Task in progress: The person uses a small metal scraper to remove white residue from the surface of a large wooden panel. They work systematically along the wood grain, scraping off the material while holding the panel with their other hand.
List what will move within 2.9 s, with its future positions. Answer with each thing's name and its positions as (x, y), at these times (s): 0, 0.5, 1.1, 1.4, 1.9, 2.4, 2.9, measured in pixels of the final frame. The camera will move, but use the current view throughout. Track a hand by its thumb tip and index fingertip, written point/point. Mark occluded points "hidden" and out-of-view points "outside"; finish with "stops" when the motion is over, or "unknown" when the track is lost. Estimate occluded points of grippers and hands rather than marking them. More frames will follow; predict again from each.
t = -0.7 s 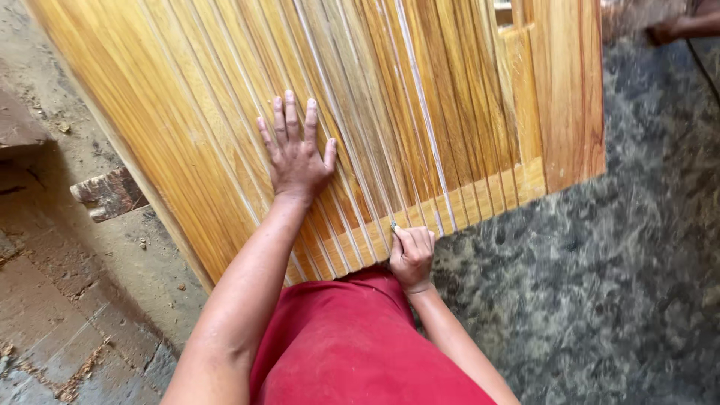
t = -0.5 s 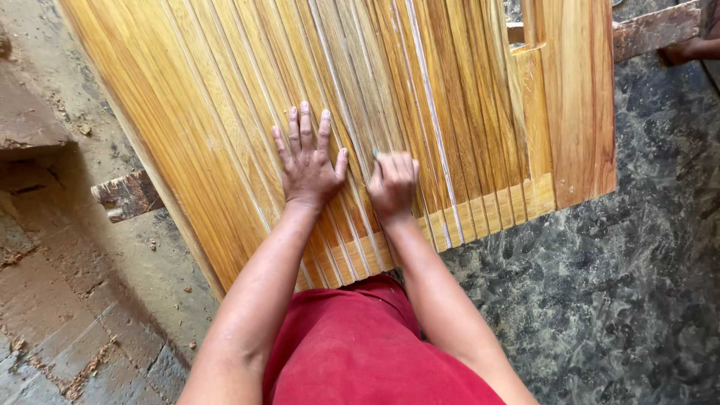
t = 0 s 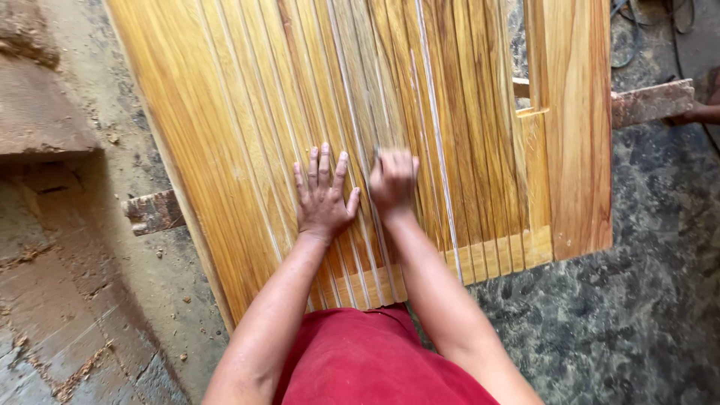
small gray metal scraper: (378, 152) (366, 209) (240, 257) (176, 266) (257, 232) (397, 136) (394, 188)
left hand: (359, 194)/(343, 157) (344, 190)/(345, 186) (223, 230)/(216, 235) (158, 224)/(160, 239) (257, 214)/(252, 214) (315, 56)/(314, 7) (314, 56)/(316, 6)
right hand: (380, 159)/(379, 156) (357, 190)/(354, 188) (235, 233)/(232, 232) (177, 235)/(171, 236) (267, 208)/(263, 205) (401, 140)/(401, 140) (395, 191)/(398, 191)

